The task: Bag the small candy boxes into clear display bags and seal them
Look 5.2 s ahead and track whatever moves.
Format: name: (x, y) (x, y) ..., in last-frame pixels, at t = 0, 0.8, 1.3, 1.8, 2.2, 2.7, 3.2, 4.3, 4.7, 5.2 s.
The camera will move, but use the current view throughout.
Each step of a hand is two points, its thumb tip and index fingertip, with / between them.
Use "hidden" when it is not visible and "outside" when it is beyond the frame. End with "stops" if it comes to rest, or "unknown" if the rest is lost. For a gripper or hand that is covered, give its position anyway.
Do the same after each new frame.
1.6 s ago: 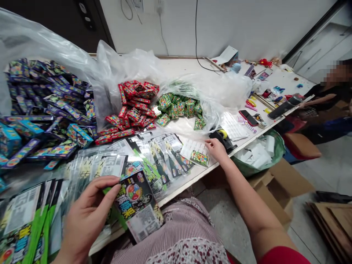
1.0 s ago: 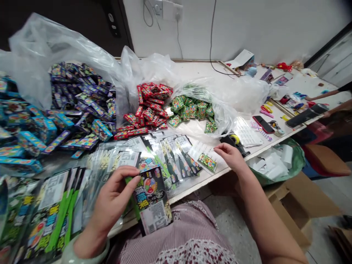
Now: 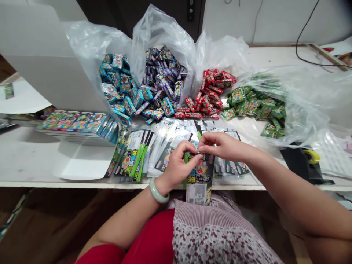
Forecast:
printed display bag (first): (199, 178) (64, 124) hidden hidden hidden hidden hidden hidden hidden hidden
printed display bag (second): (171, 149) (171, 149) (168, 159) (171, 153) (189, 148) (190, 146) (197, 143) (199, 164) (202, 180) (202, 183)
left hand: (200, 156)/(195, 154) (51, 131)/(64, 118) (158, 156)/(156, 139) (162, 147)/(166, 140) (180, 146)/(182, 136) (187, 135)/(184, 133) (187, 151)/(189, 148) (192, 149)/(188, 135) (195, 164)/(192, 148) (195, 153)/(193, 145)
right hand: (198, 151)/(200, 150) (180, 156)/(181, 159) (185, 140)/(183, 134) (185, 135)/(185, 136) (196, 136)/(191, 138) (200, 144)/(200, 143) (206, 140)/(204, 138) (209, 172)/(207, 157) (216, 163)/(218, 151) (217, 154)/(216, 147)

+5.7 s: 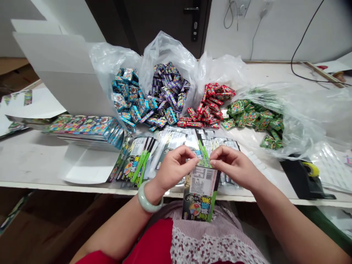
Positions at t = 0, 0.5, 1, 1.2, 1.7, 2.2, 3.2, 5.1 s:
printed display bag (second): (200, 193) (200, 192) (201, 192) (202, 192) (203, 192) (213, 187) (216, 186) (181, 155)
left hand: (200, 160)/(196, 163) (195, 164)/(199, 168) (196, 161)/(193, 164) (194, 164)/(194, 170) (191, 171)/(196, 170) (194, 163)/(196, 162) (205, 161)/(204, 161) (164, 152)/(159, 146)
right hand: (210, 162)/(212, 164) (213, 164)/(213, 168) (212, 165)/(212, 166) (215, 166)/(213, 168) (212, 170)/(211, 168) (218, 165)/(216, 158) (246, 161)/(246, 166) (250, 125)/(249, 120)

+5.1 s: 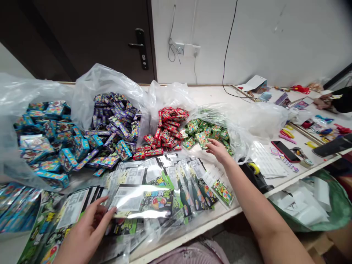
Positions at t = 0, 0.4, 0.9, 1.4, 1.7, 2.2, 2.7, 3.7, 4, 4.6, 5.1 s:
printed display bag (second): (141, 202) (156, 203) (130, 247) (130, 247) (130, 247) (156, 209) (149, 211) (130, 204) (114, 206) (120, 215) (121, 217)
green candy box: (202, 139) (195, 159) (168, 204) (157, 211) (165, 225) (188, 188) (176, 206) hidden hidden hidden hidden
red candy box: hidden hidden hidden hidden hidden hidden hidden (165, 140) (173, 139) (170, 183) (171, 187)
left hand: (114, 209)/(109, 198) (144, 209)/(145, 188) (166, 196)/(166, 184) (163, 199)/(161, 193) (169, 204)/(168, 196) (149, 224)/(157, 186) (146, 225)/(147, 188) (128, 223)/(122, 188) (117, 225)/(109, 191) (121, 233)/(112, 198) (121, 236)/(115, 199)
right hand: (206, 144)/(205, 139) (201, 165)/(198, 158) (178, 187)/(175, 179) (171, 223)/(166, 184) (174, 222)/(157, 196) (193, 193)/(190, 171) (187, 209)/(172, 190) (162, 147)/(163, 136) (174, 139)/(174, 138) (180, 178)/(177, 177) (170, 195)/(171, 175)

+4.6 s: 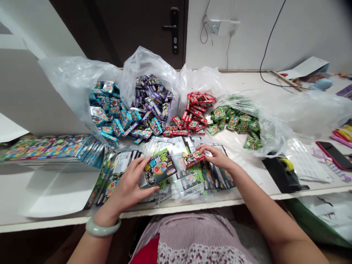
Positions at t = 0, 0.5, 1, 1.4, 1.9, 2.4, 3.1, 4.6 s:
printed display bag (second): (158, 168) (158, 170) (164, 176) (162, 171) (134, 166) (126, 166) (149, 175) (127, 174)
red candy box: (194, 158) (194, 161) (190, 171) (185, 163) hidden hidden hidden hidden
purple candy box: (166, 111) (166, 111) (166, 111) (166, 111) (165, 110) (173, 124) (192, 157) hidden
left hand: (156, 183)/(150, 156) (155, 185)/(152, 158) (160, 194)/(159, 162) (160, 190)/(157, 159) (139, 184)/(130, 156) (131, 181)/(121, 156) (148, 189)/(144, 162) (138, 191)/(125, 161)
right hand: (203, 155)/(200, 153) (193, 167)/(195, 151) (198, 181)/(178, 169) (184, 178)/(174, 153) (158, 124)/(158, 118) (171, 124)/(172, 121) (191, 171)/(190, 149) (154, 132)/(157, 125)

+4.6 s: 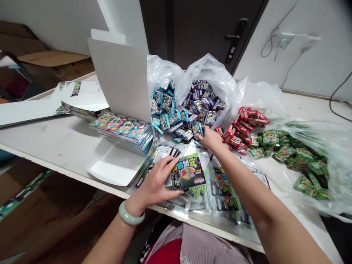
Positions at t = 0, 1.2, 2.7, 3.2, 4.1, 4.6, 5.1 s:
printed display bag (second): (186, 172) (198, 179) (229, 217) (235, 223) (231, 224) (231, 222) (234, 217)
blue candy box: (197, 130) (240, 169) (228, 185) (235, 193) (231, 195) (229, 192) (227, 186)
left hand: (180, 189)/(179, 157) (191, 195)/(195, 165) (220, 199)/(221, 182) (232, 195)/(232, 193) (227, 199)/(230, 200) (224, 198)/(227, 191) (222, 191)/(225, 190)
right hand: (198, 135)/(202, 129) (237, 182)/(238, 162) (245, 198)/(244, 193) (248, 201)/(248, 201) (243, 204)/(242, 203) (242, 200)/(241, 199) (310, 207)/(304, 202)

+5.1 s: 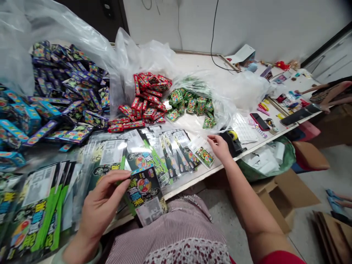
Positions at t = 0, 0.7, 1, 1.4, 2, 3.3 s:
printed display bag (second): (146, 197) (147, 197) (144, 202) (143, 201) (139, 213) hidden
blue candy box: (140, 170) (145, 169) (144, 174) (142, 180) (139, 190) hidden
left hand: (127, 182)/(129, 179) (136, 178)/(135, 179) (135, 180)/(136, 181) (142, 179)/(136, 178) (111, 234)/(120, 210) (121, 187)/(105, 168)
right hand: (206, 141)/(204, 139) (189, 153)/(191, 156) (141, 172)/(147, 175) (139, 172)/(147, 172) (142, 177)/(143, 175) (115, 162)/(109, 148)

